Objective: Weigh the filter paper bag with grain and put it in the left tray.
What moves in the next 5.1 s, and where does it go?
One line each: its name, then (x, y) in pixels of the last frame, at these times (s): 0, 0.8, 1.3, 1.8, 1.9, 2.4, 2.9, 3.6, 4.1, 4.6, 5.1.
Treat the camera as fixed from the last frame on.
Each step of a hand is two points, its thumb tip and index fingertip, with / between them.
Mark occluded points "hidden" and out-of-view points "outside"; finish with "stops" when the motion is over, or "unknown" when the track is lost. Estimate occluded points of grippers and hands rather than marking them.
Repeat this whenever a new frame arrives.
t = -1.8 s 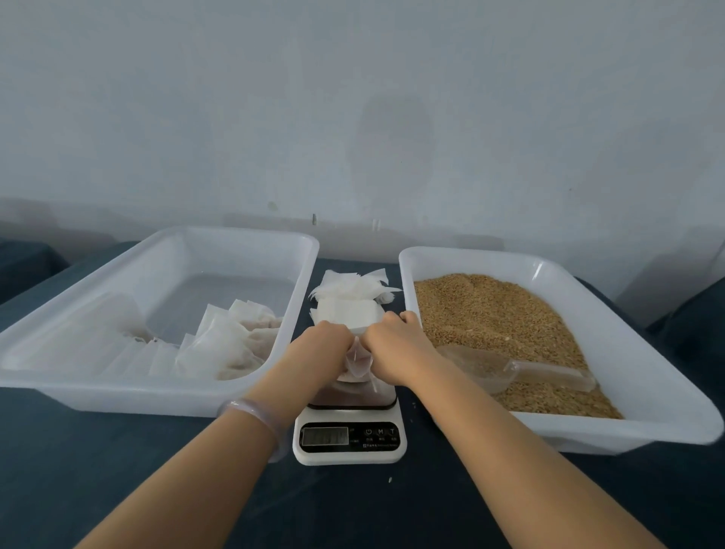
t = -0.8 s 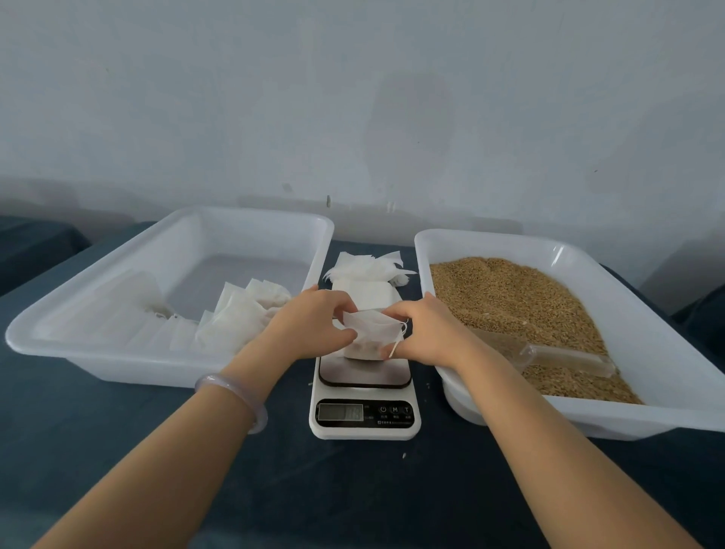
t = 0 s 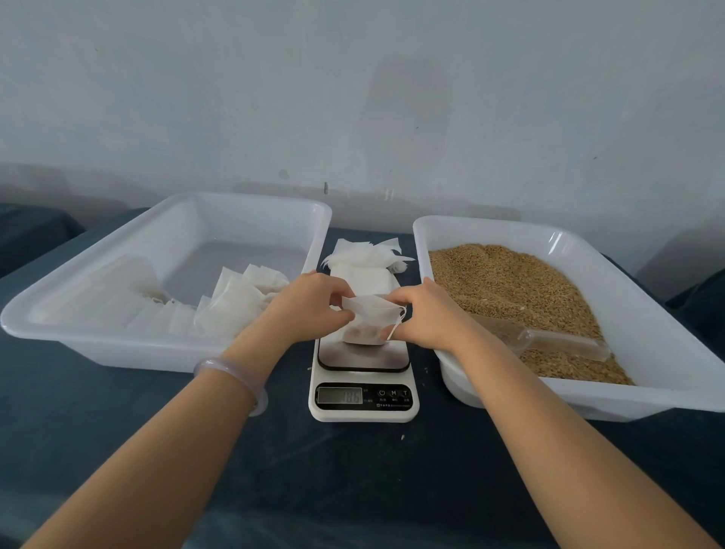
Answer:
white filter paper bag with grain: (369, 320) (370, 306) (385, 312) (397, 283) (406, 272) (440, 264) (432, 264) (476, 273) (486, 288) (492, 295) (488, 286)
clear plastic scoop: (515, 338) (515, 338) (515, 338) (515, 338) (515, 334) (531, 309) (533, 316) (610, 264) (604, 243) (588, 242) (597, 228)
left hand: (349, 306)/(356, 299) (373, 289)/(353, 294) (414, 335)/(415, 307) (410, 319)/(411, 299) (420, 312)/(419, 290) (449, 300)/(447, 282) (444, 296)/(437, 269) (473, 292)/(468, 272) (481, 297)/(476, 280) (497, 301)/(477, 285) (492, 292)/(474, 296)
right hand: (370, 331)/(368, 302) (369, 319)/(383, 312) (402, 307)/(382, 295) (522, 318)/(499, 306) (545, 338)/(520, 325) (556, 317)/(549, 300) (546, 317)/(535, 304) (636, 272)/(629, 255) (620, 246)/(613, 232) (609, 224)/(590, 214) (630, 214)/(612, 200)

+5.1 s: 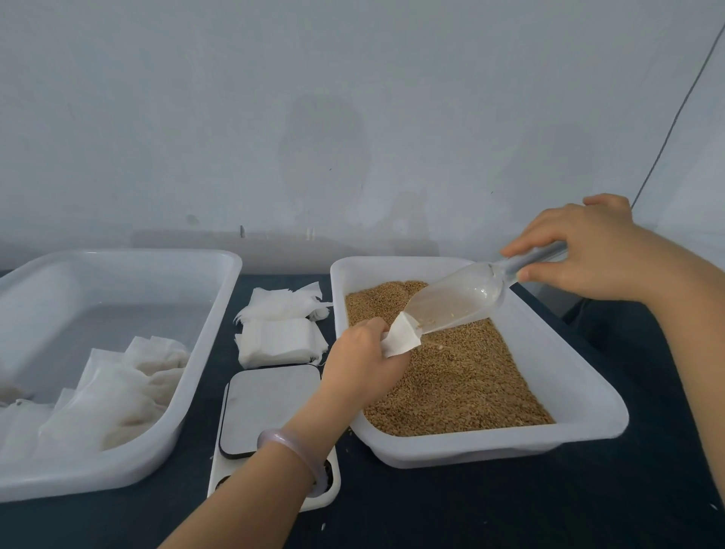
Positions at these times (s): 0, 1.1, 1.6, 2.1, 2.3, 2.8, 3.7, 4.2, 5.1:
white filter paper bag with grain: (400, 336) (384, 327) (382, 328) (368, 323) (371, 324) (383, 331) (381, 330) (322, 324) (274, 376)
clear plastic scoop: (475, 291) (481, 363) (479, 298) (452, 289) (458, 293) (454, 294) (451, 292) (427, 377) (430, 384)
left hand: (405, 341)/(388, 348) (394, 343)/(383, 321) (392, 338)/(376, 314) (384, 330)/(362, 311) (389, 334)/(367, 311) (397, 341)/(378, 311) (395, 337)/(380, 317) (332, 300)/(347, 311) (262, 373)/(241, 382)
right hand: (512, 261)/(495, 249) (509, 352)/(503, 338) (521, 297)/(512, 280) (490, 278)/(482, 263) (493, 285)/(485, 269) (484, 273)/(475, 260) (486, 277)/(473, 266) (455, 380)/(444, 363) (284, 368)/(303, 375)

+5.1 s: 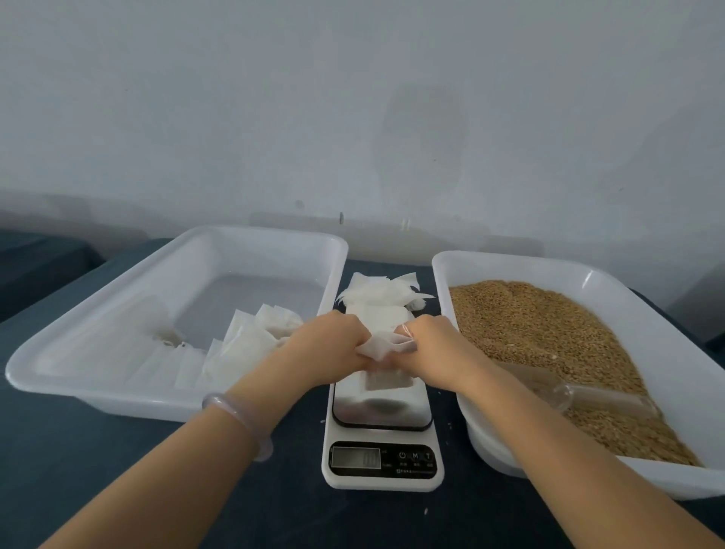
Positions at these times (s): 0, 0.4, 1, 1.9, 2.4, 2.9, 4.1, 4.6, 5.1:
white filter paper bag with grain: (385, 358) (378, 375) (379, 375) (382, 368) (383, 369) (382, 372) (385, 369) (365, 344) (265, 347)
left hand: (374, 353)/(354, 358) (365, 356)/(370, 364) (375, 366)/(368, 368) (376, 334)/(383, 334) (373, 334)/(383, 333) (390, 341)/(386, 340) (379, 363)/(377, 360) (358, 345)/(340, 345) (264, 364)/(260, 363)
right hand: (395, 351)/(416, 361) (388, 365)/(379, 369) (384, 372)/(383, 380) (390, 370)/(382, 333) (393, 368)/(383, 335) (396, 366)/(384, 340) (397, 350)/(391, 357) (357, 327)/(357, 323) (279, 346)/(268, 307)

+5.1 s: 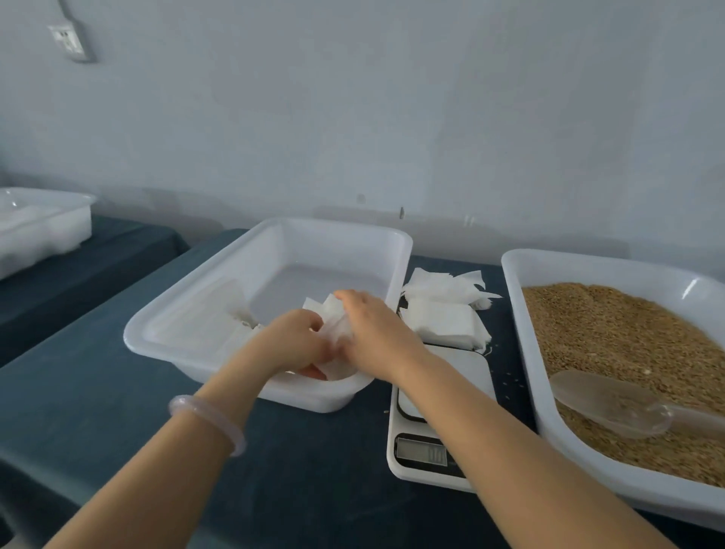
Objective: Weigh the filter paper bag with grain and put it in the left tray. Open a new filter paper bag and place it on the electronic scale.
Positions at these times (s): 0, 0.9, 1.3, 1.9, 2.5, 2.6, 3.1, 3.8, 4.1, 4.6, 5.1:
white filter paper bag with grain: (334, 334) (319, 343) hidden hidden hidden hidden hidden hidden hidden hidden hidden
white filter paper bag with drawstring: hidden hidden (464, 327) (466, 325) (455, 310) (454, 313) (455, 314) (456, 311) (456, 319) (441, 329) (445, 327)
left hand: (333, 350)/(328, 349) (338, 308)/(330, 287) (443, 323)/(442, 321) (439, 316)/(442, 317) (454, 295)/(444, 306) (449, 302)/(438, 317) (449, 313)/(442, 306) (453, 288)/(436, 283) (455, 334)/(453, 297) (456, 329)/(457, 332) (467, 320)/(471, 335)
right hand: (347, 334)/(337, 296) (381, 320)/(375, 319) (481, 307)/(476, 299) (479, 314)/(472, 301) (470, 306)/(478, 287) (471, 306)/(479, 289) (471, 309)/(480, 301) (482, 295)/(465, 302) (471, 322)/(453, 310) (457, 344)/(455, 329) (461, 332)/(485, 339)

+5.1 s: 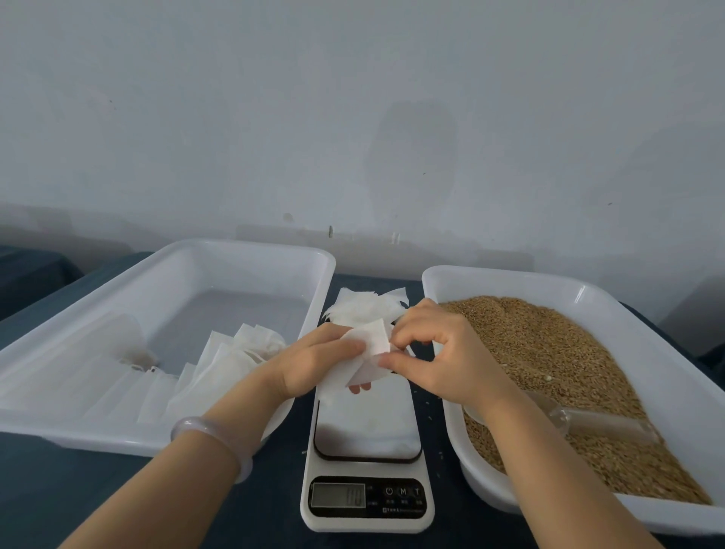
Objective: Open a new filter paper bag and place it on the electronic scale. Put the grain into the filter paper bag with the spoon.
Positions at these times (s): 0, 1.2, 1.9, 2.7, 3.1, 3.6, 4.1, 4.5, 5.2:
white filter paper bag with drawstring: (358, 355) (359, 354) (361, 352) (499, 354) (509, 365) (515, 371) (525, 396) (525, 411) (491, 378)
clear plastic scoop: (551, 420) (548, 405) (541, 407) (648, 343) (612, 350) (613, 353) (612, 370) (620, 382) (610, 390)
left hand: (378, 347)/(384, 362) (390, 375)/(383, 362) (392, 376)/(383, 354) (526, 379)/(488, 338) (551, 394)/(503, 342) (565, 414)/(518, 369) (566, 430)/(514, 371) (572, 448)/(519, 375) (534, 373)/(503, 357)
right hand: (373, 360)/(395, 366) (603, 406)/(585, 378) (574, 407)/(561, 388) (713, 353)/(699, 330) (659, 343)/(645, 320) (660, 335)/(637, 308) (652, 344)/(623, 311) (634, 343)/(605, 316) (653, 371)/(633, 347)

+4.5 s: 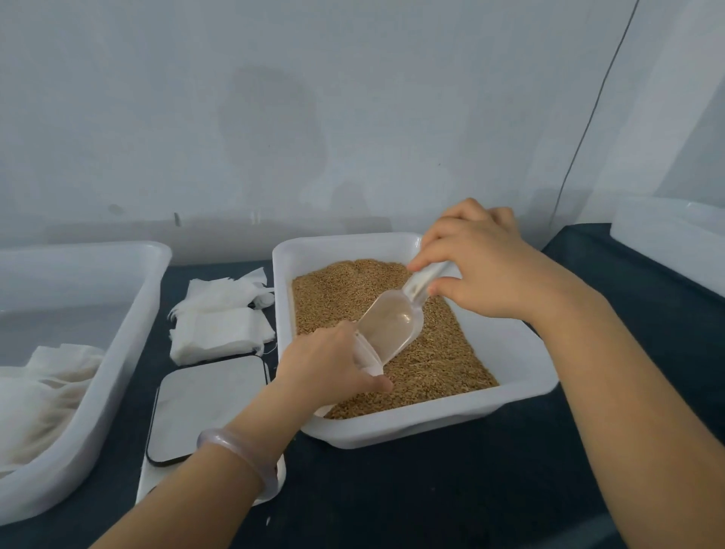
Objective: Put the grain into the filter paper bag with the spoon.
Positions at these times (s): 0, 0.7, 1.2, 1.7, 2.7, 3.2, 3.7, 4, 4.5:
white filter paper bag with drawstring: (364, 358) (318, 338) (307, 331) (313, 337) (334, 347) (325, 339) (329, 342) (334, 345) (338, 348)
clear plastic scoop: (399, 315) (415, 322) (390, 345) (401, 339) (381, 288) (402, 292) (406, 329) (409, 301) (376, 293)
left hand: (395, 377)/(357, 328) (347, 323)/(326, 315) (336, 320)/(311, 311) (342, 332)/(316, 314) (355, 339)/(324, 324) (349, 336)/(319, 319) (351, 340)/(321, 326) (353, 345)/(323, 330) (355, 349)/(324, 334)
right hand: (417, 280)/(397, 261) (446, 299)/(434, 283) (419, 333)/(413, 318) (431, 326)/(424, 313) (419, 258)/(400, 242) (440, 271)/(430, 254) (441, 315)/(433, 300) (454, 284)/(440, 267) (414, 256)/(391, 242)

